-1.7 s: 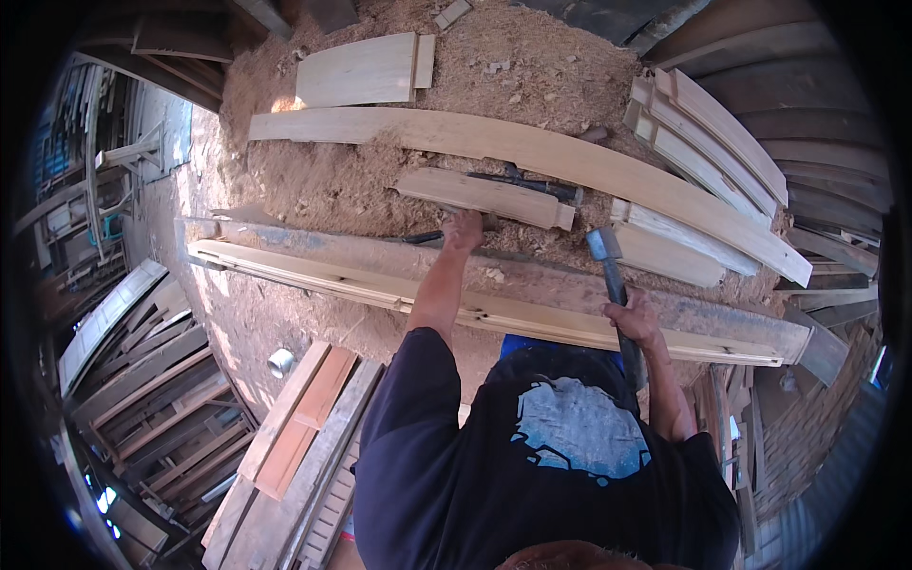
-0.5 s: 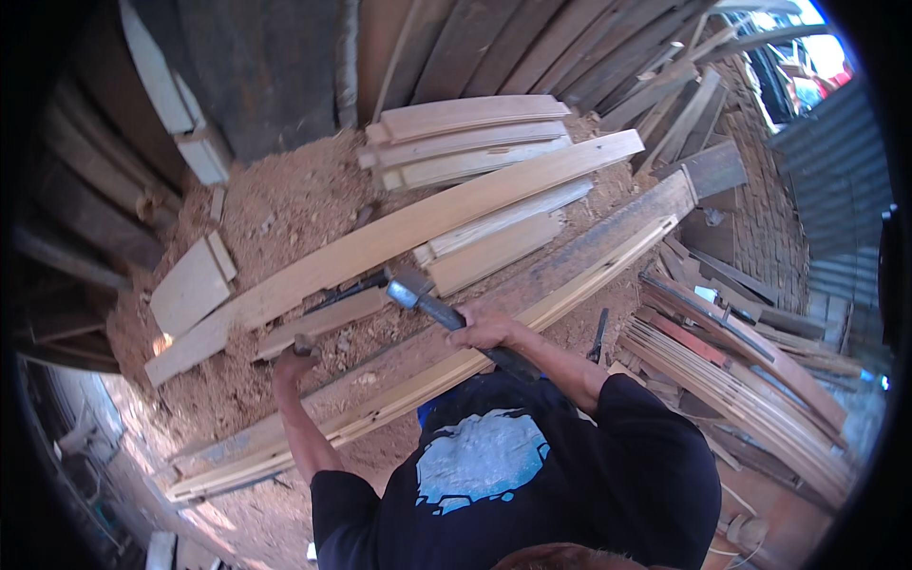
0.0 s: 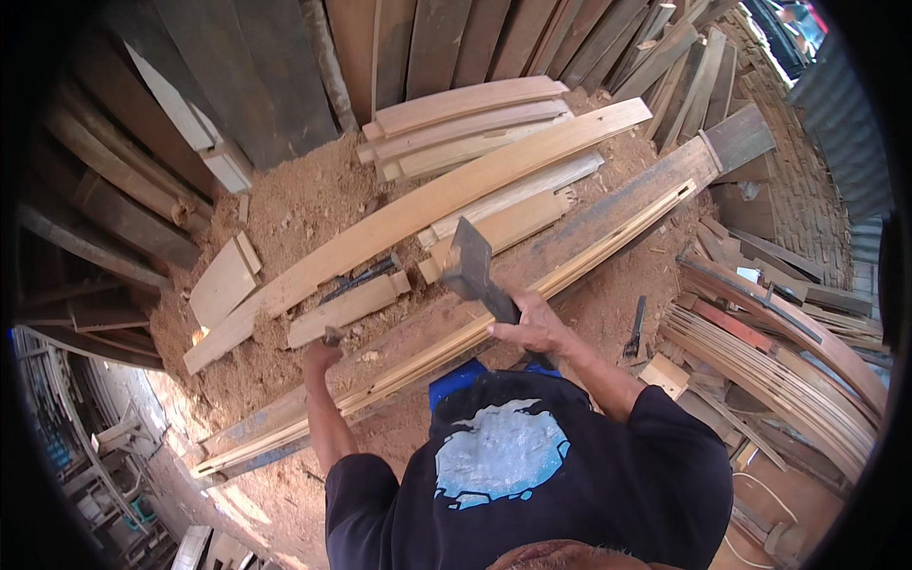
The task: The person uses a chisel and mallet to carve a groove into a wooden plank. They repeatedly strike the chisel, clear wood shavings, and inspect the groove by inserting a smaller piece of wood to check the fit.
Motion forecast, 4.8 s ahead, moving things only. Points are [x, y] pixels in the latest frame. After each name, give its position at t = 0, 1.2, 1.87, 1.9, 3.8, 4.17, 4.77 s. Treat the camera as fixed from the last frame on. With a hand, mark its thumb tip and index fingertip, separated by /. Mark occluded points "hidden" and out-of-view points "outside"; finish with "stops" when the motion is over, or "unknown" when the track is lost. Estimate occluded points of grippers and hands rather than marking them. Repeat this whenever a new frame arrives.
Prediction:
hatchet with dark handle: [492, 295] [420, 320] [670, 359] [680, 368] [787, 262] [792, 271] [809, 292]
narrow chisel with round wooden handle: [331, 338] [355, 337] [580, 340] [593, 342] [768, 207] [776, 215] [728, 218]
wide shiny chisel with wooden handle: hidden [384, 334] [659, 323] [670, 332] [777, 226] [784, 233] [799, 285]
left hand: [336, 351]/[326, 341] [382, 351]/[379, 330] [563, 348]/[579, 321] [579, 350]/[596, 323] [762, 212]/[759, 206] [771, 219]/[773, 215] [726, 225]/[722, 219]
right hand: [488, 328]/[491, 308] [391, 319]/[385, 308] [647, 373]/[648, 347] [660, 383]/[663, 358] [787, 255]/[782, 254] [793, 259]/[791, 260] [804, 293]/[803, 296]

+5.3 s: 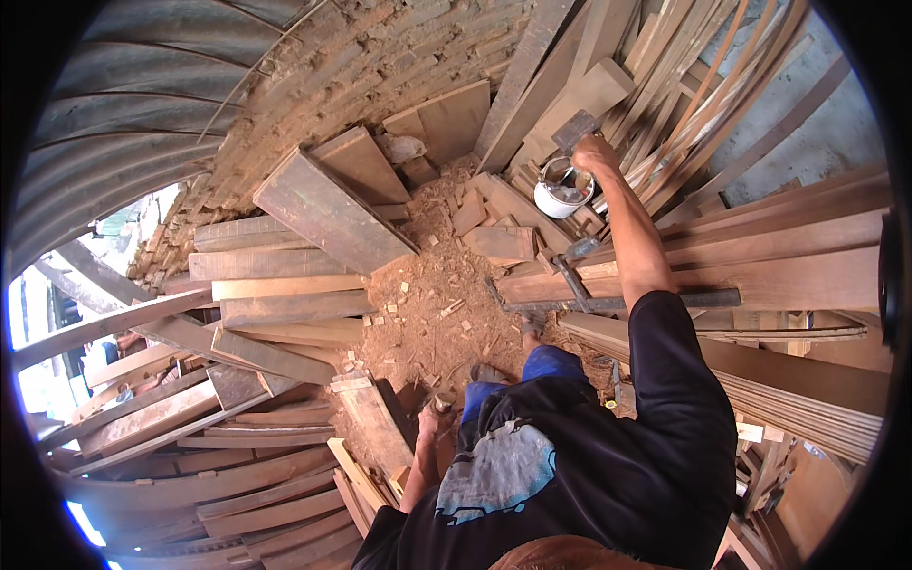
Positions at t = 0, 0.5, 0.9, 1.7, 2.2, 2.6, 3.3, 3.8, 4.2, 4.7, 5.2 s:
hatchet with dark handle: [584, 140] [571, 129] [567, 137] [568, 146] [568, 147] [563, 130] [450, 394] [395, 423] [389, 429] [391, 465] [406, 478]
narrow chisel with round wooden handle: [440, 406] [455, 405] [455, 400] [452, 398] [453, 405] [459, 401] [463, 448] [488, 469] [508, 459] [537, 443] [535, 456]
wide shiny chisel with wooden handle: [569, 174] [566, 171] [561, 168] [549, 166] [551, 171] [544, 170] hidden hidden hidden hidden hidden
left hand: [456, 409]/[448, 399] [471, 410]/[462, 400] [469, 405]/[460, 397] [466, 402]/[458, 395] [466, 407]/[457, 400] [474, 404]/[465, 397] [479, 456]/[470, 448] [499, 469]/[503, 469] [505, 448]/[517, 443] [526, 441]/[534, 435] [526, 452]/[538, 446]
right hand: [584, 158]/[584, 150] [575, 143]/[574, 137] [572, 148]/[571, 141] [563, 151]/[559, 142] [558, 149]/[560, 136] [559, 153]/[566, 143] [464, 404]/[459, 390] [406, 430]/[407, 426] [396, 437]/[395, 434] [400, 466]/[390, 459] [418, 478]/[407, 472]

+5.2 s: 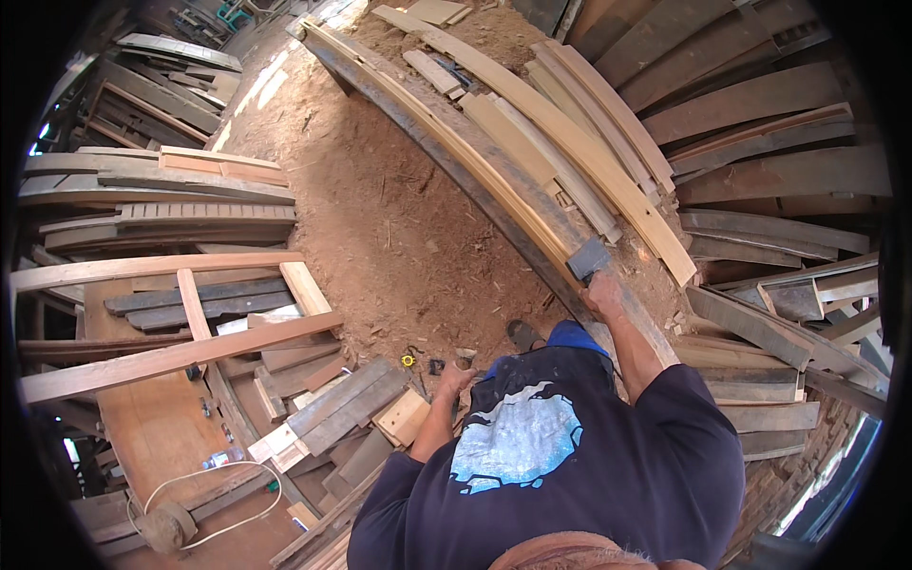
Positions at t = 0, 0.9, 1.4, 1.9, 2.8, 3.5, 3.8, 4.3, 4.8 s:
hatchet with dark handle: [596, 275] [600, 259] [514, 136] [493, 96] [486, 99] [541, 144] [564, 176] [573, 229] [585, 240]
narrow chisel with round wooden handle: [463, 359] [448, 352] [430, 208] [460, 173] [463, 170] [461, 171] [443, 255] [445, 384] [508, 398]
dark metal chisel: [453, 70] [453, 70] [453, 70] [453, 70] [453, 70] [494, 122] [534, 172] hidden hidden
left hand: [477, 371]/[465, 366] [460, 359]/[449, 356] [436, 216]/[425, 188] [472, 172]/[467, 149] [469, 178]/[466, 152] [468, 178]/[462, 153] [453, 261]/[443, 234] [462, 387]/[449, 374] [518, 402]/[505, 394]
right hand: [582, 290]/[597, 283] [591, 278]/[601, 262] [511, 148]/[517, 144] [483, 98]/[489, 95] [481, 99]/[486, 97] [526, 148]/[535, 141] [555, 186]/[567, 181] [561, 242]/[570, 232] [569, 253]/[582, 231]

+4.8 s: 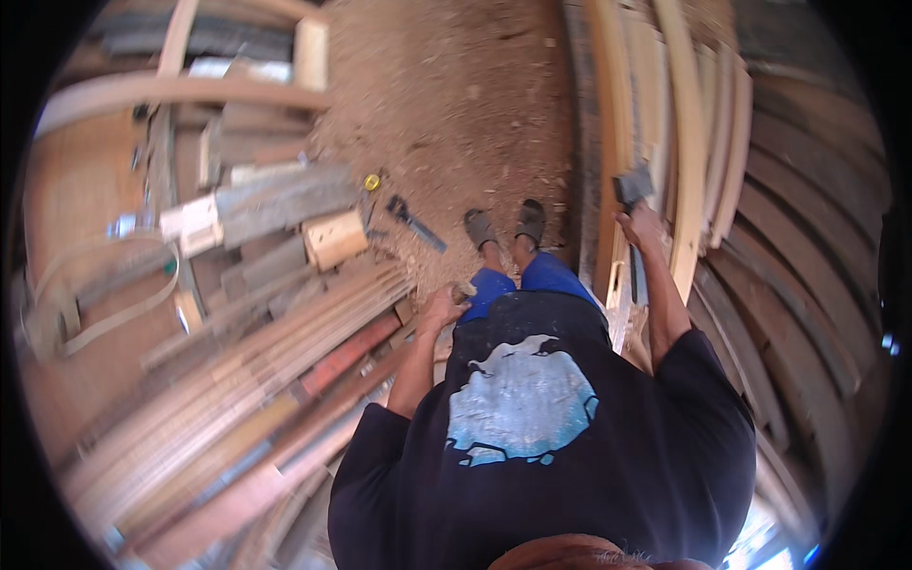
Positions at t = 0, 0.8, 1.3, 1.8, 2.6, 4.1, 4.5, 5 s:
hatchet with dark handle: [636, 217] [655, 213] [652, 209] [645, 223] [624, 196] hidden [754, 380] [685, 313]
narrow chisel with round wooden handle: [460, 294] [509, 324] [507, 300] [495, 302] [484, 303] [519, 307] [602, 343] [654, 360]
left hand: [469, 305]/[458, 286] [514, 331]/[500, 320] [507, 304]/[494, 297] [495, 307]/[483, 300] [489, 308]/[478, 304] [527, 300]/[527, 296] [601, 331]/[612, 335] [654, 352]/[673, 344]
right hand: [615, 214]/[637, 206] [636, 205]/[657, 203] [638, 205]/[651, 205] [623, 206]/[633, 201] [600, 189]/[614, 181] [688, 269]/[684, 259] [753, 366]/[755, 350] [674, 309]/[677, 301]

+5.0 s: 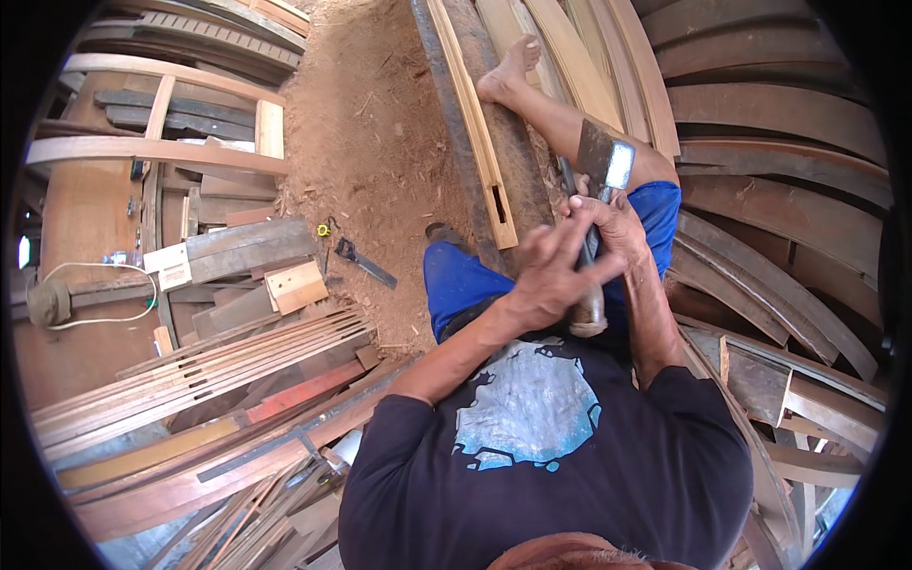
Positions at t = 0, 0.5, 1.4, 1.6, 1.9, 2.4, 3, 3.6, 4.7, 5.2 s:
hatchet with dark handle: [598, 199] [595, 193] [596, 194] [607, 199] [605, 207] [595, 192] [585, 243] [583, 152] [749, 142] [743, 144]
narrow chisel with round wooden handle: [587, 292] [585, 266] [583, 263] [588, 267] [587, 271] [579, 269] [382, 181] [417, 163] [521, 126] [526, 154]
long grooved plank with mortise slots: [467, 107] [484, 95] [473, 92] [484, 95] [486, 107] [497, 110] stops
left hand: [591, 285]/[602, 250] [527, 228]/[499, 193] [534, 223]/[501, 191] [529, 209]/[496, 186] [505, 190]/[500, 202] [547, 256]/[565, 227] [438, 179]/[399, 158] [450, 163]/[440, 154] [548, 135]/[533, 117] [552, 166]/[539, 142]
right hand: [572, 195]/[580, 189] [569, 190]/[577, 186] [577, 187]/[583, 186] [587, 185]/[594, 186] [585, 188]/[591, 184] [567, 186]/[573, 185] [572, 254]/[554, 221] [556, 183]/[552, 178] [721, 131]/[708, 122] [703, 123]/[697, 106]

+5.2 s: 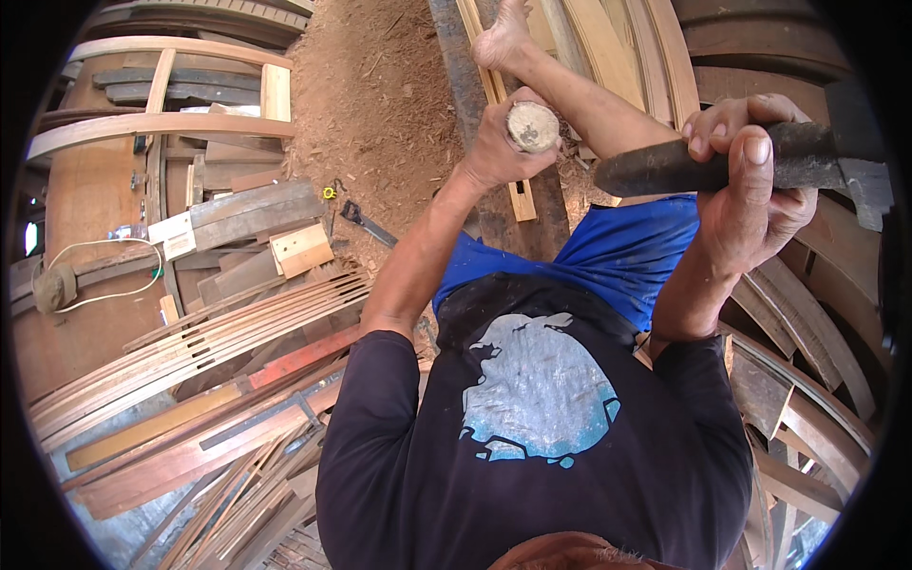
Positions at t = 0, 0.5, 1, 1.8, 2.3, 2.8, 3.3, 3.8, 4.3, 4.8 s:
hatchet with dark handle: [784, 157] [613, 109] [783, 151] [590, 117] [753, 129] [621, 108] [616, 87] [584, 105] [678, 95] [606, 102]
narrow chisel with round wooden handle: [530, 128] [518, 121] [528, 91] [519, 128] [535, 95] [557, 116] [524, 122] [518, 127] [509, 88] [554, 117]
left hand: [559, 143]/[546, 116] [553, 135]/[530, 111] [561, 100]/[541, 86] [551, 128]/[535, 106] [563, 104]/[546, 88] [575, 126]/[565, 105] [553, 128]/[537, 114] [548, 129]/[533, 113] [541, 97]/[528, 88] [574, 126]/[559, 111]
right hand: [739, 123]/[732, 99] [598, 149]/[601, 102] [730, 129]/[737, 116] [598, 148]/[591, 107] [701, 119]/[713, 104] [616, 128]/[622, 98] [605, 111]/[617, 87] [588, 129]/[590, 103] [632, 118]/[642, 86] [610, 125]/[622, 103]

